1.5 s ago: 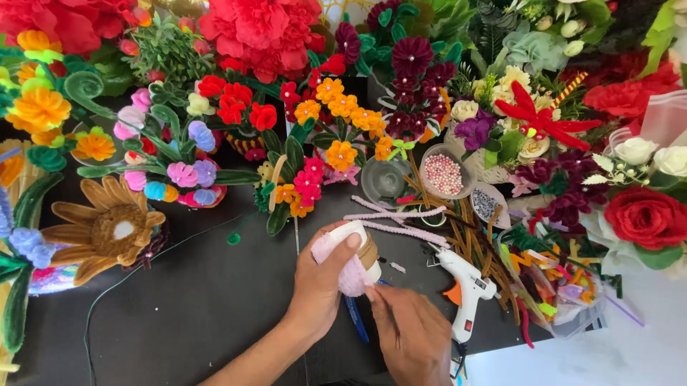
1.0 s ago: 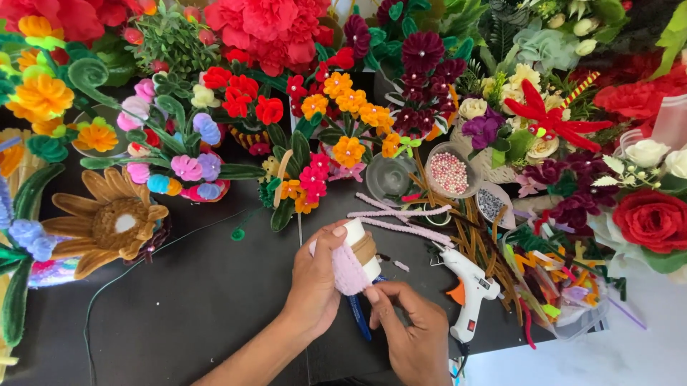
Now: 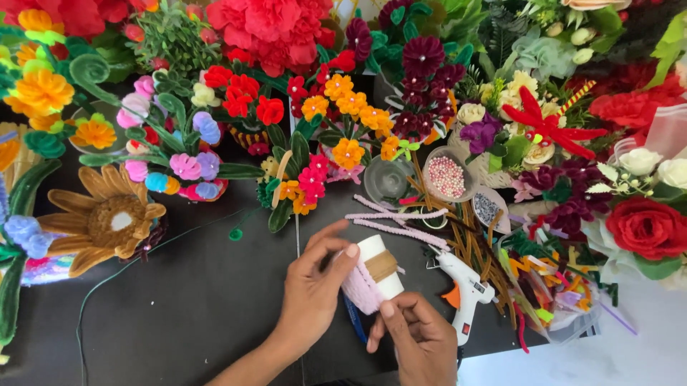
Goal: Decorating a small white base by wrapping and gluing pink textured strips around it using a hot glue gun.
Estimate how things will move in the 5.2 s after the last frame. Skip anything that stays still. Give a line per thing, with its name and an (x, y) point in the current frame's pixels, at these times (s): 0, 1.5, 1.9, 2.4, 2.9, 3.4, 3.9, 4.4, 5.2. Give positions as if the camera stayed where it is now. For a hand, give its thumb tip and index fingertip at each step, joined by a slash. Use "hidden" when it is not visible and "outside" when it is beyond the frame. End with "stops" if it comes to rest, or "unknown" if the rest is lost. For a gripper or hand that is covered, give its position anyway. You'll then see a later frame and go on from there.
white cup partly covered in pink strips: (368, 274) (291, 267) stops
pink pipe cleaner strip: (376, 293) (355, 315) (354, 313) (350, 320) (335, 341) (330, 352) (323, 349) (331, 304) (328, 301)
pink pipe cleaner strip: (400, 231) (400, 231) (400, 231) (400, 231) (400, 231) (400, 231) (400, 231) (392, 231) (359, 302)
left hand: (352, 252)/(357, 258) (330, 322)/(328, 307) (307, 320)/(310, 321) (295, 331)/(288, 335) (250, 359)/(223, 379) (228, 361)/(203, 383) (224, 360)/(199, 381) (241, 339)/(235, 338) (314, 319)/(324, 316)
right hand: (384, 300)/(378, 315) (391, 315)/(383, 339) (406, 314)/(393, 309) (407, 318)/(399, 320) (429, 322)/(429, 335) (443, 336)/(455, 359) (429, 334)/(440, 350) (396, 238)/(403, 230) (390, 309)/(391, 292)

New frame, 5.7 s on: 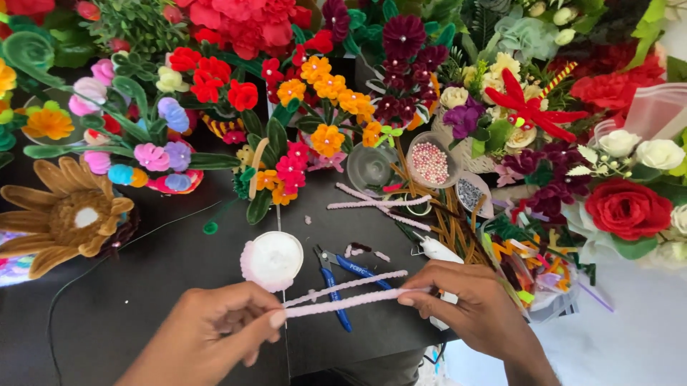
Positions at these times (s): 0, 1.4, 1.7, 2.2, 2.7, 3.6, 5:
pink pipe cleaner strip: (346, 303) (311, 312) (310, 312) (309, 277) stops
pink pipe cleaner strip: (379, 204) (379, 204) (379, 204) (379, 204) (358, 204) (338, 280) (319, 305)
left hand: (279, 320)/(281, 327) (204, 357)/(179, 380) (200, 352)/(180, 378) (229, 348)/(229, 351) (234, 339)/(224, 334) (311, 291)/(317, 291) (255, 346)/(240, 376)
right hand: (402, 300)/(398, 297) (429, 261)/(427, 280) (426, 267)/(425, 283) (398, 263)/(391, 260) (373, 209)/(380, 203) (371, 289)/(371, 273) (406, 286)/(400, 298)

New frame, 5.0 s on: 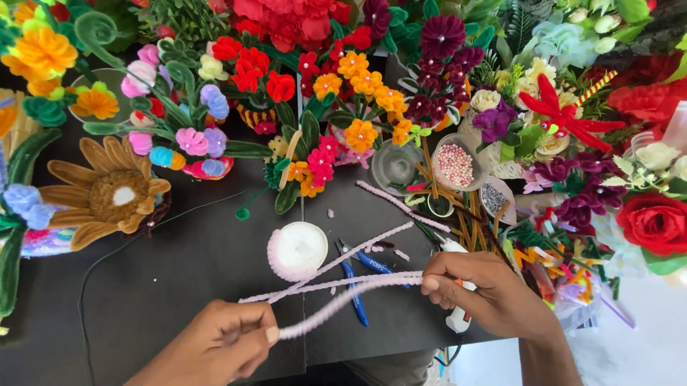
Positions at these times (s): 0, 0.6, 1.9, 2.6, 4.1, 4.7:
pink pipe cleaner strip: (348, 295) (361, 280) (370, 313) (344, 313) (336, 277) (336, 277)
pink pipe cleaner strip: (403, 207) (403, 207) (403, 207) (403, 207) (378, 195) (362, 272)
left hand: (277, 331)/(261, 359) (313, 352)/(304, 372) (280, 332)/(259, 356) (221, 350)/(191, 372) (256, 330)/(237, 314) (327, 279)/(326, 312)
right hand: (431, 283)/(423, 295) (456, 292)/(451, 313) (467, 289)/(462, 307) (467, 263)/(479, 288) (389, 206)/(404, 210) (389, 287)/(396, 270)

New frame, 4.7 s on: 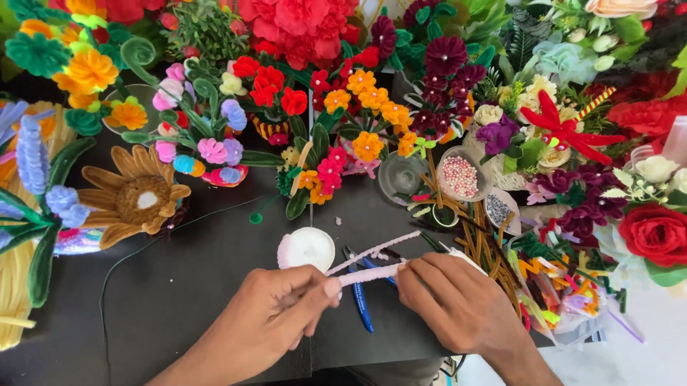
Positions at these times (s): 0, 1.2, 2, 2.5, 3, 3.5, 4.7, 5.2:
pink pipe cleaner strip: (343, 283) (343, 283) (343, 283) (343, 283) (343, 283) (343, 283) (320, 288) (280, 313)
pink pipe cleaner strip: (367, 274) (359, 308) (341, 299) (336, 305) (336, 301) (358, 258) (327, 221) (327, 221)
left hand: (334, 283)/(333, 315) (294, 317)/(274, 346) (231, 313)/(201, 335) (220, 328)/(187, 347) (219, 320)/(181, 349) (243, 294)/(252, 317) (241, 317)/(245, 314) (257, 326)/(262, 319)
right hand: (393, 292)/(400, 276) (431, 308)/(419, 310) (448, 279)/(455, 307) (457, 276)/(464, 305) (455, 274)/(463, 305) (475, 241)/(467, 270) (372, 278)/(375, 252) (295, 317)/(277, 299)

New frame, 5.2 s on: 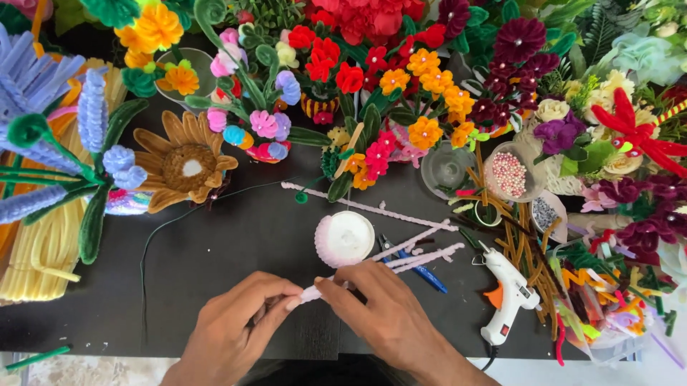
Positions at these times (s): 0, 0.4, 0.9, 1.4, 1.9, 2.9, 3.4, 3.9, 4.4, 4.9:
white cup partly covered in pink strips: (345, 239) (345, 239) (345, 239) (350, 248) (378, 249) (378, 243) stops
pink pipe cleaner strip: (313, 292) (342, 278) (520, 223) (559, 286) (413, 281) (400, 265) (400, 263) (397, 264) (401, 274) (396, 267)
left hand: (293, 303)/(298, 296) (309, 289)/(305, 273) (305, 295)/(289, 259) (362, 282)/(338, 225) (393, 288)/(376, 213) (391, 278)/(391, 231) (392, 275)/(400, 249) (389, 272)/(395, 249) (388, 267)/(393, 247) (390, 267)/(391, 247)
right hand: (331, 298)/(316, 278) (359, 278)/(357, 263) (515, 223)/(532, 221) (527, 287)/(558, 276) (409, 281)/(413, 261) (406, 273)/(411, 266) (406, 273)/(408, 264) (403, 272)/(408, 268) (397, 268)/(403, 260) (397, 263)/(399, 252)

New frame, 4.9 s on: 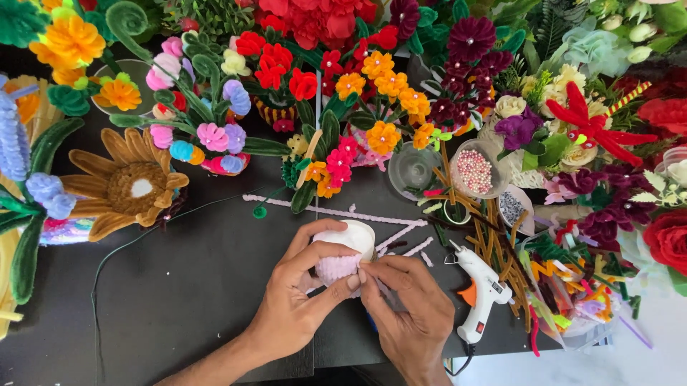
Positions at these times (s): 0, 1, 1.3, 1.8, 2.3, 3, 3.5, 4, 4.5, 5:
white cup partly covered in pink strips: (342, 254) (342, 253) (344, 246) (352, 247) (355, 244) (358, 270) (336, 254) (348, 248) stops
pink pipe cleaner strip: (414, 250) (414, 250) (414, 250) (414, 250) (414, 250) (414, 250) (414, 250) (374, 284) (363, 287) (363, 287)
pink pipe cleaner strip: (366, 277) (358, 266) (358, 258) (357, 259) (368, 272) (379, 295) (425, 261) (427, 250) (449, 240) (430, 245)
blue-handled wire cutters: (372, 286) (372, 286) (372, 286) (372, 286) (372, 286) (372, 286) (372, 286) (389, 290) (452, 326) (401, 301)
left hand: (357, 280)/(358, 259) (349, 252)/(352, 252) (342, 235)/(346, 238) (343, 225)/(351, 226) (357, 236)/(348, 224) (376, 287)/(374, 248) (360, 267)/(344, 228) (371, 261)/(350, 221) (375, 257)/(352, 216) (372, 262)/(348, 224)
right hand: (365, 274)/(366, 263) (360, 270)/(363, 259) (367, 278)/(367, 272) (365, 281)/(368, 274) (376, 283)/(376, 278) (382, 288)/(383, 294) (438, 279)/(467, 270) (370, 323)/(404, 279) (448, 360)/(445, 306) (400, 313)/(384, 296)

